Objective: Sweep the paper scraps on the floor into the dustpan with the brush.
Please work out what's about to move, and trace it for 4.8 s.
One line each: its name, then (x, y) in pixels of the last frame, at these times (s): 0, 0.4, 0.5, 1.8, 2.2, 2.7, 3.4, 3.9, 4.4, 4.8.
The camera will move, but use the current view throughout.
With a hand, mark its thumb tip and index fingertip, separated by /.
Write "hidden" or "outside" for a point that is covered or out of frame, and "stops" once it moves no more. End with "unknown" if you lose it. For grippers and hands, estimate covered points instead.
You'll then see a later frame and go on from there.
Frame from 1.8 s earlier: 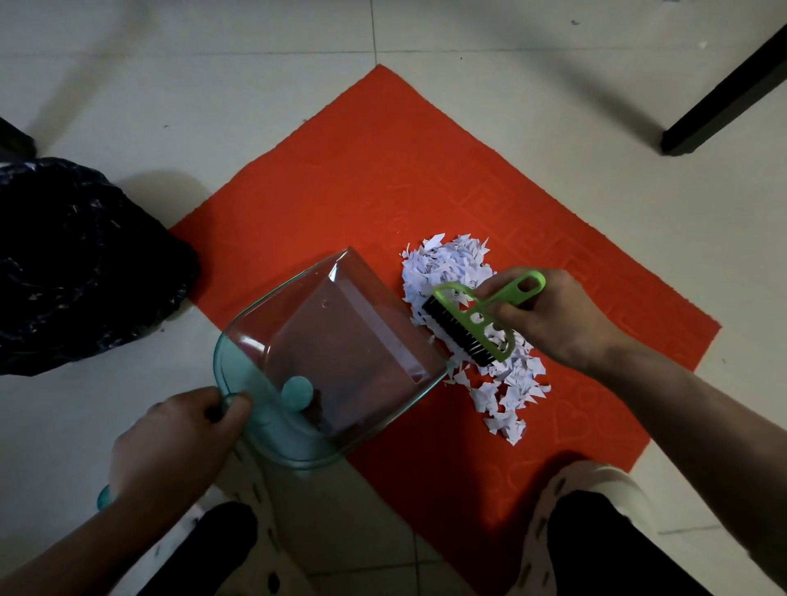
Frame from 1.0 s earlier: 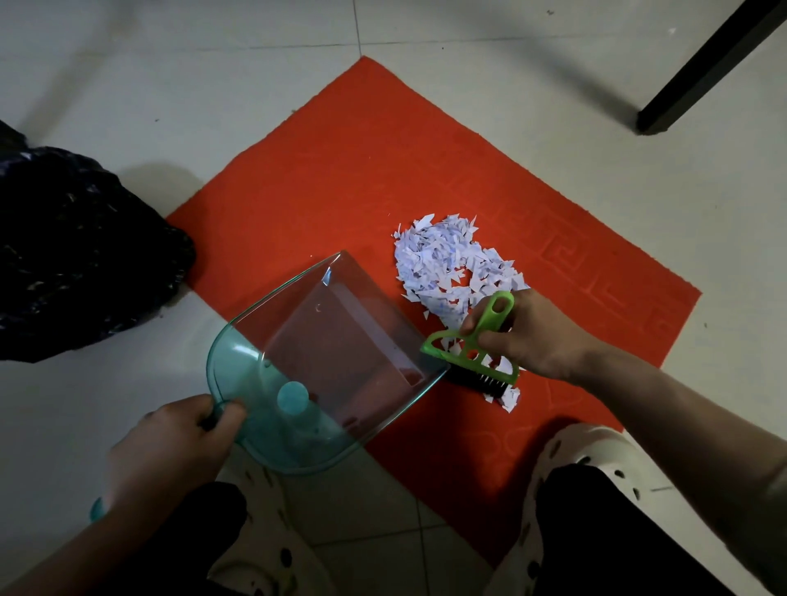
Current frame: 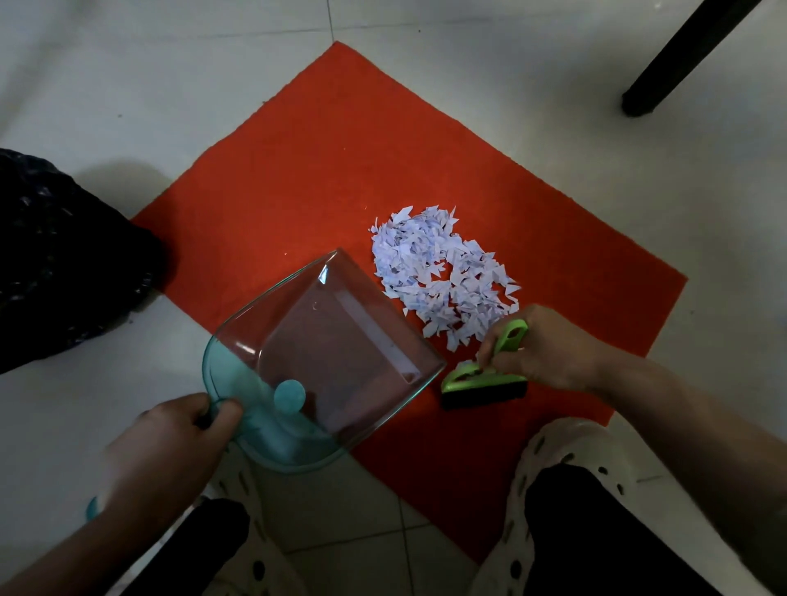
translucent teal dustpan: (314, 362) (304, 354) (304, 354) (305, 349) (312, 348) (311, 350) (306, 348) stops
green hand brush: (489, 372) (485, 365) (481, 358) (515, 305) (561, 322) (532, 307) (518, 311) (482, 359) (477, 334) (477, 331)
right hand: (488, 366)/(480, 366) (488, 358)/(483, 365) (486, 350)/(478, 356) (531, 287)/(515, 288) (579, 296)/(566, 301) (546, 283)/(532, 291) (534, 301)/(526, 280) (490, 365)/(479, 359) (486, 343)/(475, 339) (487, 335)/(476, 334)

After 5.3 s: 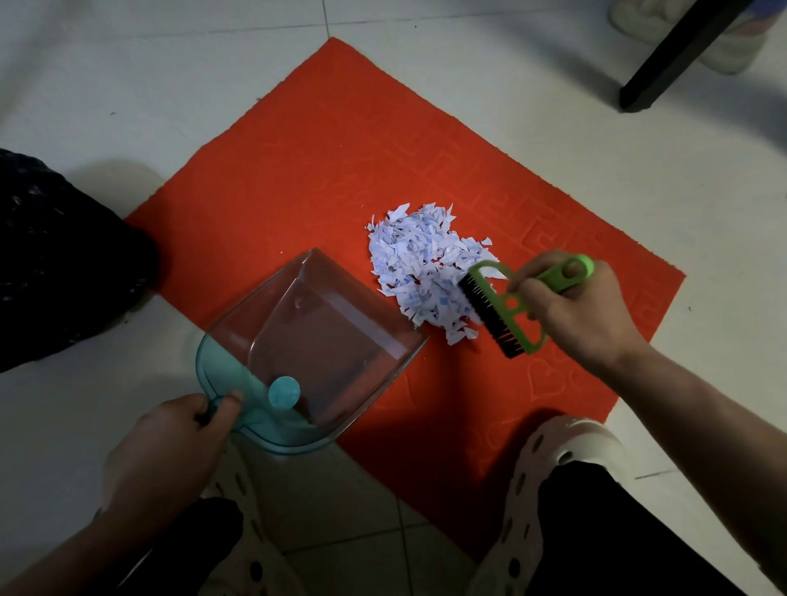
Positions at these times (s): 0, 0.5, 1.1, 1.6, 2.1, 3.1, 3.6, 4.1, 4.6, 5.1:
translucent teal dustpan: (305, 353) (316, 359) (324, 353) (325, 352) (329, 349) stops
green hand brush: (513, 302) (520, 292) (498, 298) (493, 300) (516, 276) (505, 293) (502, 294) (529, 309) (520, 293) (483, 296)
pile of white paper scraps: (430, 269) (430, 269) (431, 269) (427, 268) (425, 265) (423, 265) (421, 265) (422, 266) (421, 267) (410, 269)
left hand: (238, 384)/(215, 440) (262, 387)/(231, 434) (274, 384)/(238, 428) (277, 385)/(247, 425) (284, 377)/(251, 416) (286, 382)/(259, 415) stops
right hand: (525, 283)/(509, 287) (523, 268)/(516, 278) (500, 281)/(490, 282) (500, 280)/(489, 287) (527, 250)/(523, 249) (518, 276)/(503, 277) (507, 276)/(496, 278) (534, 277)/(529, 290) (526, 271)/(516, 274) (487, 272)/(482, 276)

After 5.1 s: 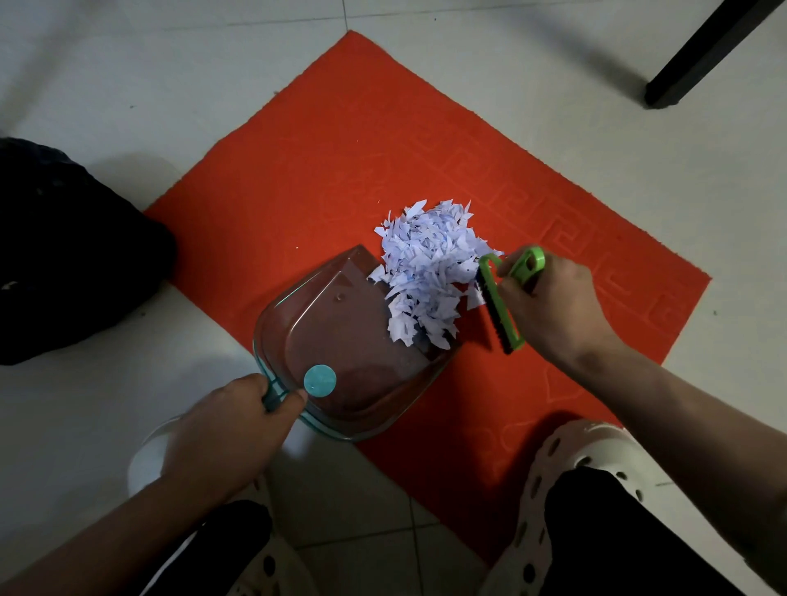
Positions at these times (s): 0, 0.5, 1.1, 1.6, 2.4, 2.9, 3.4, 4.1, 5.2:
green hand brush: (503, 296) (478, 297) (519, 291) (493, 295) (531, 275) (502, 277) (470, 288) (492, 286) (476, 270)
pile of white paper scraps: (428, 267) (413, 275) (414, 275) (413, 275) (413, 275) (411, 275) (409, 278) stops
right hand: (507, 272)/(502, 276) (478, 268)/(478, 279) (532, 263)/(519, 270) (502, 272)/(495, 275) (544, 247)/(535, 249) (517, 264)/(503, 257) (483, 275)/(468, 270) (506, 253)/(490, 258) (482, 258)/(470, 252)

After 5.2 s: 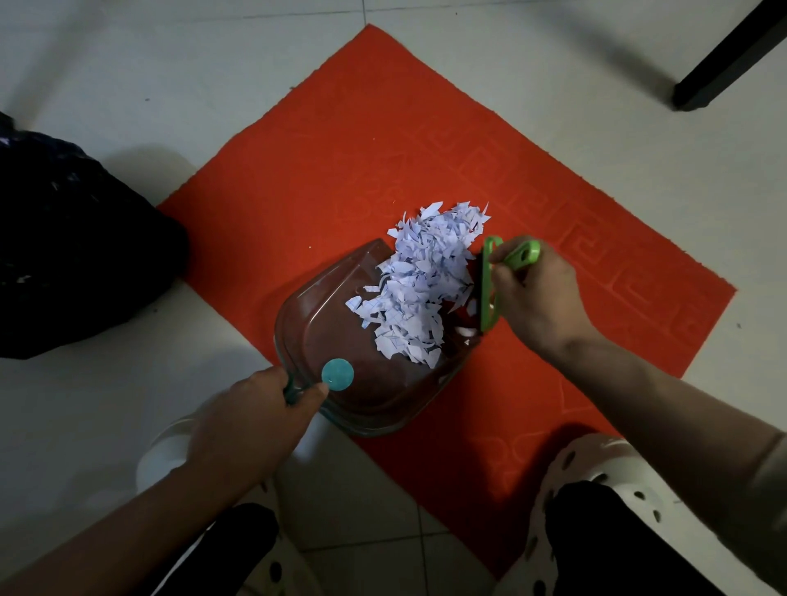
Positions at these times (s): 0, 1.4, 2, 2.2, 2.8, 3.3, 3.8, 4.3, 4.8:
green hand brush: (494, 278) (519, 247) (486, 266) (457, 297) (482, 291) (506, 198) (493, 194) (452, 181) (436, 203)
pile of white paper scraps: (419, 280) (419, 282) (417, 282) (410, 282) (410, 281) (410, 279) (411, 277) (409, 275) (404, 276)
right hand: (501, 266)/(489, 259) (526, 243)/(522, 238) (491, 266)/(486, 263) (468, 285)/(453, 283) (500, 271)/(481, 275) (526, 199)/(508, 190) (520, 192)/(496, 187) (477, 181)/(450, 176) (463, 200)/(432, 199)

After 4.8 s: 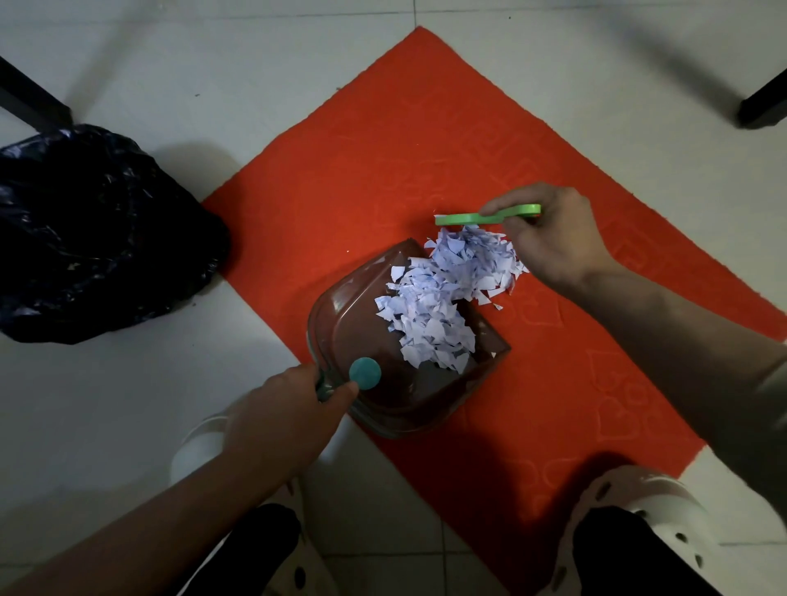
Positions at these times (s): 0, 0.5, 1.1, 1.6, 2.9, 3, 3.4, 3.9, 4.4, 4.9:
green hand brush: (484, 217) (482, 221) (521, 225) (527, 259) (538, 272) (510, 294) (533, 299) (537, 298) (504, 312) (538, 312)
pile of white paper scraps: (445, 290) (446, 292) (443, 296) (443, 298) (448, 301) (444, 301) (436, 305) stops
left hand: (355, 373)/(321, 400) (355, 372)/(323, 398) (354, 373)/(322, 400) (357, 374)/(327, 400) (359, 378)/(335, 403) (362, 378)/(337, 403) (364, 379)/(336, 407) stops
right hand: (513, 216)/(481, 214) (510, 216)/(478, 219) (550, 219)/(524, 208) (546, 232)/(532, 237) (541, 256)/(537, 259) (518, 276)/(510, 276) (550, 275)/(536, 274) (565, 270)/(541, 271) (534, 293)/(512, 291) (564, 298)/(542, 298)

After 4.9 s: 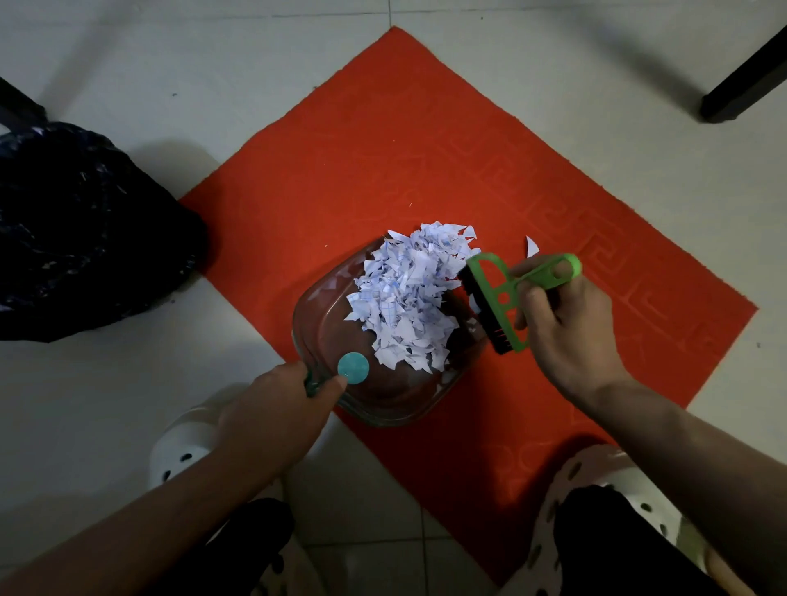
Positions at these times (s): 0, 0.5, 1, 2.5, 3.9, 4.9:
green hand brush: (505, 296) (504, 323) (569, 298) (524, 264) (484, 213) (477, 230)
right hand: (529, 282)/(509, 283) (527, 304)/(508, 305) (598, 292)/(575, 279) (552, 258)/(525, 253) (502, 218)/(479, 208) (497, 232)/(473, 224)

